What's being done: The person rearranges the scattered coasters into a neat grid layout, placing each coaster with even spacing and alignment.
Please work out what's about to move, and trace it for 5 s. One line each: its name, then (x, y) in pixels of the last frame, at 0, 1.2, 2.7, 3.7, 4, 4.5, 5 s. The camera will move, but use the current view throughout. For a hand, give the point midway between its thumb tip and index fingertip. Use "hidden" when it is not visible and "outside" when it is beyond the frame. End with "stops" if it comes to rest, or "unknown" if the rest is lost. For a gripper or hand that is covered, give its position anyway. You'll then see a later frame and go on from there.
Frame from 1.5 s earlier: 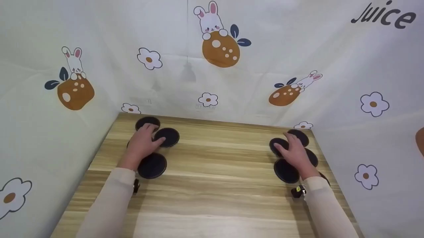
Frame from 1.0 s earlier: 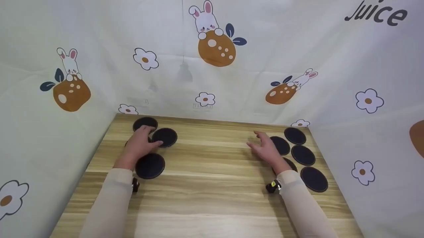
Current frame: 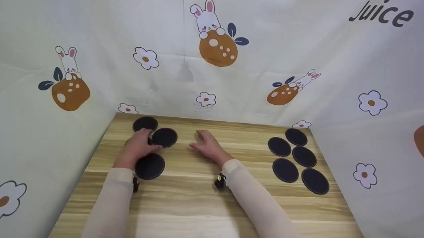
round black coaster: (164, 138) (164, 137) (165, 134) (179, 127) (185, 123) (191, 119) (195, 117)
left hand: (154, 141) (158, 142) (158, 138) (172, 130) (177, 127) (184, 124) (188, 121)
right hand: (191, 139) (164, 142) (167, 138) (181, 130) (187, 127) (193, 123) (197, 121)

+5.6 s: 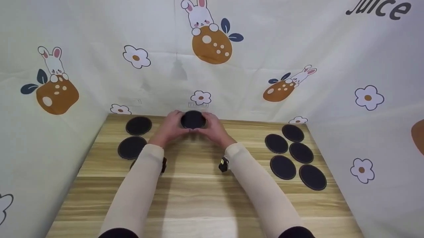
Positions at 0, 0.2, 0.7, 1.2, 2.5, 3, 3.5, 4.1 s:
left hand: (186, 124) (188, 126) (189, 129) (191, 130) (190, 131) (190, 129) (186, 140) (174, 156)
right hand: (195, 123) (194, 125) (196, 129) (195, 131) (195, 131) (195, 128) (203, 142) (202, 152)

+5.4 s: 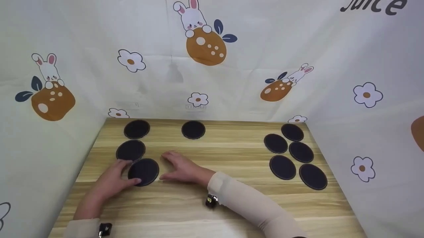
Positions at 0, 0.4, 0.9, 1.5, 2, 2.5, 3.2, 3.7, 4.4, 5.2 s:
round black coaster: (143, 172) (143, 172) (143, 172) (145, 172) (146, 171) (146, 170) (156, 161) (170, 153) (195, 139) (208, 129)
left hand: (134, 173) (135, 174) (136, 176) (139, 176) (140, 175) (139, 172) (149, 164) (164, 156) (189, 142) (202, 132)
right hand: (159, 167) (153, 169) (149, 172) (147, 172) (148, 172) (148, 169) (160, 162) (173, 154) (198, 141) (211, 132)

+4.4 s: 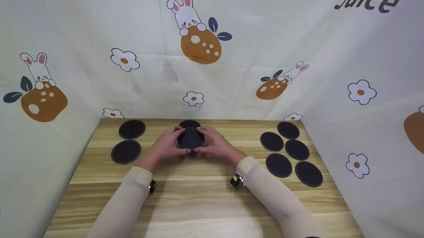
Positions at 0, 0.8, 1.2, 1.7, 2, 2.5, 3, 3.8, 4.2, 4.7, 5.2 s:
round black coaster: (191, 139) (204, 128) (207, 124) (212, 120) (213, 119) (214, 122) (213, 125) stops
left hand: (185, 141) (198, 131) (201, 127) (206, 122) (206, 122) (207, 125) (207, 129) stops
right hand: (194, 141) (207, 131) (211, 127) (215, 123) unknown

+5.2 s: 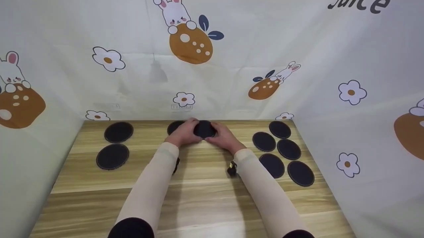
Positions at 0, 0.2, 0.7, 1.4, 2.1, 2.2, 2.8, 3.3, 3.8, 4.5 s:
left hand: (198, 133) (198, 133) (198, 131) (207, 148) (218, 158) (221, 159) (247, 163) (262, 164) (263, 165) (266, 167)
right hand: (206, 132) (206, 132) (209, 132) (222, 146) (239, 152) (242, 152) (263, 158) (272, 165) (273, 168) (271, 169)

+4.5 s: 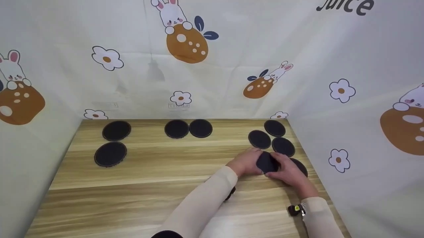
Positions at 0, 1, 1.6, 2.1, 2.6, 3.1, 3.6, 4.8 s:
round black coaster: (267, 163) (261, 160) (245, 148) (234, 138) (227, 128) (225, 122) (224, 120) (224, 126)
left hand: (260, 164) (255, 161) (239, 150) (229, 139) (221, 130) (218, 124) (218, 123) (217, 130)
right hand: (266, 165) (259, 162) (244, 151) (234, 140) (228, 130) (225, 125) (224, 124) (223, 128)

